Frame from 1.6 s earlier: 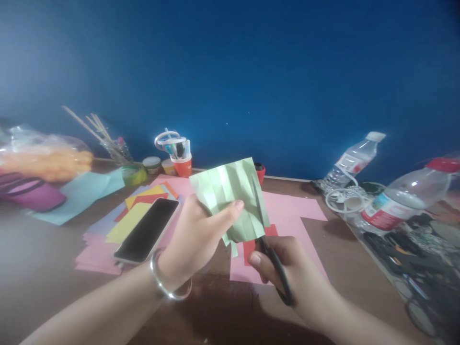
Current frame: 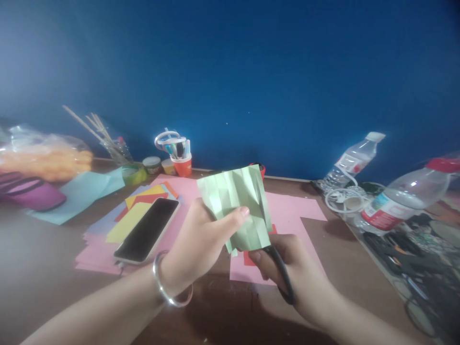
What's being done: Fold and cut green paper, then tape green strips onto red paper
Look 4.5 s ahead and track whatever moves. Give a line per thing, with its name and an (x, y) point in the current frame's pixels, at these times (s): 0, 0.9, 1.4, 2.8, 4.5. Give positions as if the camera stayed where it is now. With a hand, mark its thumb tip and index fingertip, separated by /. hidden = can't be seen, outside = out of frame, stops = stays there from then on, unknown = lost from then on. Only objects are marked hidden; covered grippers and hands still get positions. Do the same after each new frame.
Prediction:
creased green paper sheet: (237, 202) (237, 203) (240, 206) (240, 210) (242, 239)
black-handled scissors: (267, 248) (268, 249) (274, 250) (274, 246) (274, 255)
left hand: (247, 208)/(254, 207) (248, 207)/(254, 210) (250, 211)/(254, 214) (249, 213)/(255, 215) (243, 201)/(241, 207)
right hand: (248, 249)/(263, 271) (245, 251)/(272, 271) (247, 253)/(259, 269) (253, 253)/(265, 272) (261, 278)/(265, 288)

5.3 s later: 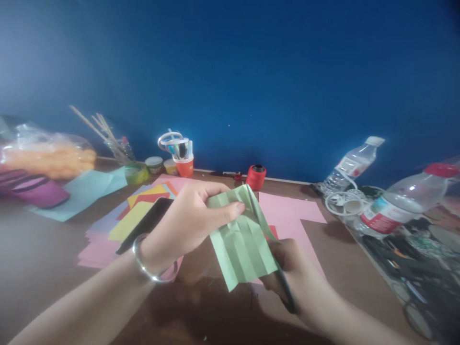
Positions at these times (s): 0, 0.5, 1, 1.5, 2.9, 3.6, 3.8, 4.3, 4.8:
creased green paper sheet: (241, 236) (241, 236) (241, 235) (242, 239) (244, 242) (245, 243) (244, 244) (246, 244) (248, 250)
left hand: (242, 203)/(238, 219) (241, 203)/(238, 218) (244, 203)/(238, 217) (242, 207)/(234, 222) (245, 210)/(236, 227) (246, 211)/(243, 223) (246, 211)/(243, 224) (248, 211)/(238, 229) (252, 217)/(234, 231)
right hand: (258, 273)/(265, 284) (258, 273)/(266, 285) (271, 278)/(272, 283) (263, 281)/(261, 289) (258, 271)/(254, 286) (251, 261)/(256, 282) (250, 261)/(251, 279) (252, 261)/(247, 279) (253, 261)/(249, 271)

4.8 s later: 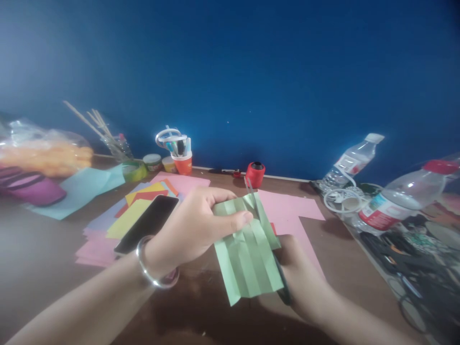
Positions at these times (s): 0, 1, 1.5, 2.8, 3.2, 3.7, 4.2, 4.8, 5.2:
creased green paper sheet: (247, 248) (246, 246) (246, 245) (245, 249) (247, 249) (245, 248) (237, 238) (201, 234) (204, 235)
black-handled scissors: (273, 252) (273, 252) (273, 252) (272, 252) (272, 252) (272, 250) (261, 232) (253, 242) (238, 249)
narrow green paper strip: hidden hidden hidden hidden hidden hidden (258, 217) (261, 244) (248, 246)
left hand: (251, 214)/(233, 229) (250, 213)/(236, 227) (249, 212)/(225, 228) (251, 215)/(236, 230) (250, 215)/(231, 231) (251, 215)/(229, 230) (242, 207)/(234, 219) (217, 211)/(219, 200) (251, 236)/(251, 230)
right hand: (252, 258)/(248, 269) (252, 258)/(246, 271) (251, 259)/(244, 271) (244, 260)/(237, 266) (245, 262)/(244, 273) (248, 260)/(246, 273) (250, 253)/(269, 271) (269, 260)/(274, 258) (258, 262)/(258, 246)

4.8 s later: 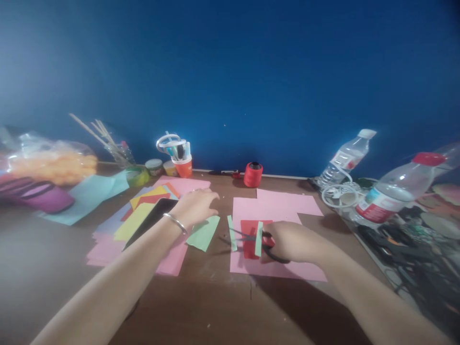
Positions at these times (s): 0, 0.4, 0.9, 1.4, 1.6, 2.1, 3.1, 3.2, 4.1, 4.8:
creased green paper sheet: (203, 233) (206, 233) (206, 233) (206, 233) (204, 232) (242, 216) (255, 216) (259, 219) (245, 224) (247, 240)
black-handled scissors: (252, 239) (238, 246) (255, 232) (283, 202) (280, 197) (270, 207) (300, 197) (287, 200) (288, 204) (276, 202)
narrow green paper strip: (259, 239) (245, 241) (231, 211) (220, 189) stops
left hand: (217, 211)/(219, 200) (249, 233)/(250, 227) (230, 201)/(230, 197) (210, 230)/(217, 210) (214, 226)/(217, 214) (242, 205)/(239, 197) (248, 214)/(246, 211) (252, 219)/(250, 216) (234, 206)/(232, 206) (242, 232)/(242, 234)
right hand: (268, 255)/(273, 253) (257, 256)/(257, 242) (271, 245)/(267, 230) (287, 208)/(293, 215) (281, 207)/(287, 211) (248, 221)/(252, 225) (265, 207)/(266, 204) (258, 213)/(258, 212) (290, 213)/(292, 215) (254, 232)/(251, 235)

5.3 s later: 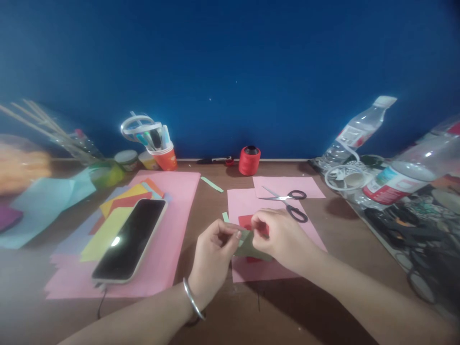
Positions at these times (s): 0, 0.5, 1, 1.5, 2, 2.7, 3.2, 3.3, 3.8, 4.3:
creased green paper sheet: (249, 246) (242, 228) (236, 237) (240, 234) (254, 215) (236, 234) (242, 238) (243, 237) (240, 236) (241, 232)
left hand: (240, 234)/(236, 239) (227, 220)/(222, 228) (235, 236)/(242, 234) (231, 236)/(238, 239) (220, 222)/(223, 222) (236, 232)/(240, 232) (238, 236)/(241, 239) (238, 234)/(240, 237) (234, 221)/(233, 217) (237, 223)/(239, 221)
right hand: (261, 233)/(259, 236) (272, 208)/(269, 209) (249, 236)/(249, 247) (253, 235)/(253, 245) (276, 211)/(273, 214) (257, 231)/(251, 232) (259, 229)/(257, 235) (261, 227)/(258, 233) (259, 225)/(251, 218) (249, 227)/(247, 221)

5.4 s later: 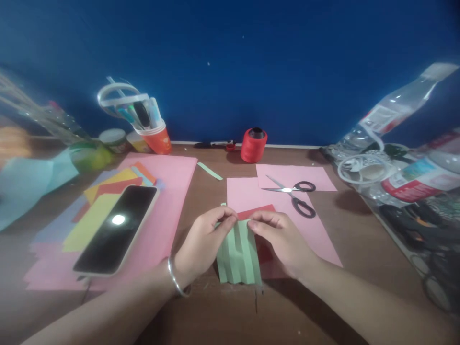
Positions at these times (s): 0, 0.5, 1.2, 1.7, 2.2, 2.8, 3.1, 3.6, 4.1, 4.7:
creased green paper sheet: (238, 252) (239, 259) (236, 264) (236, 264) (235, 264) (234, 266) (235, 265) (239, 261) (239, 263) (240, 257)
left hand: (235, 217)/(240, 225) (243, 229)/(246, 234) (243, 229)/(243, 238) (243, 230)/(244, 238) (243, 230)/(244, 238) (242, 227)/(243, 236) (242, 225)/(244, 234) stops
right hand: (248, 223)/(249, 231) (250, 229)/(249, 232) (248, 231)/(252, 236) (249, 234)/(253, 236) (247, 234)/(252, 237) (248, 233)/(252, 237) (247, 230)/(250, 232) (246, 226)/(251, 232) stops

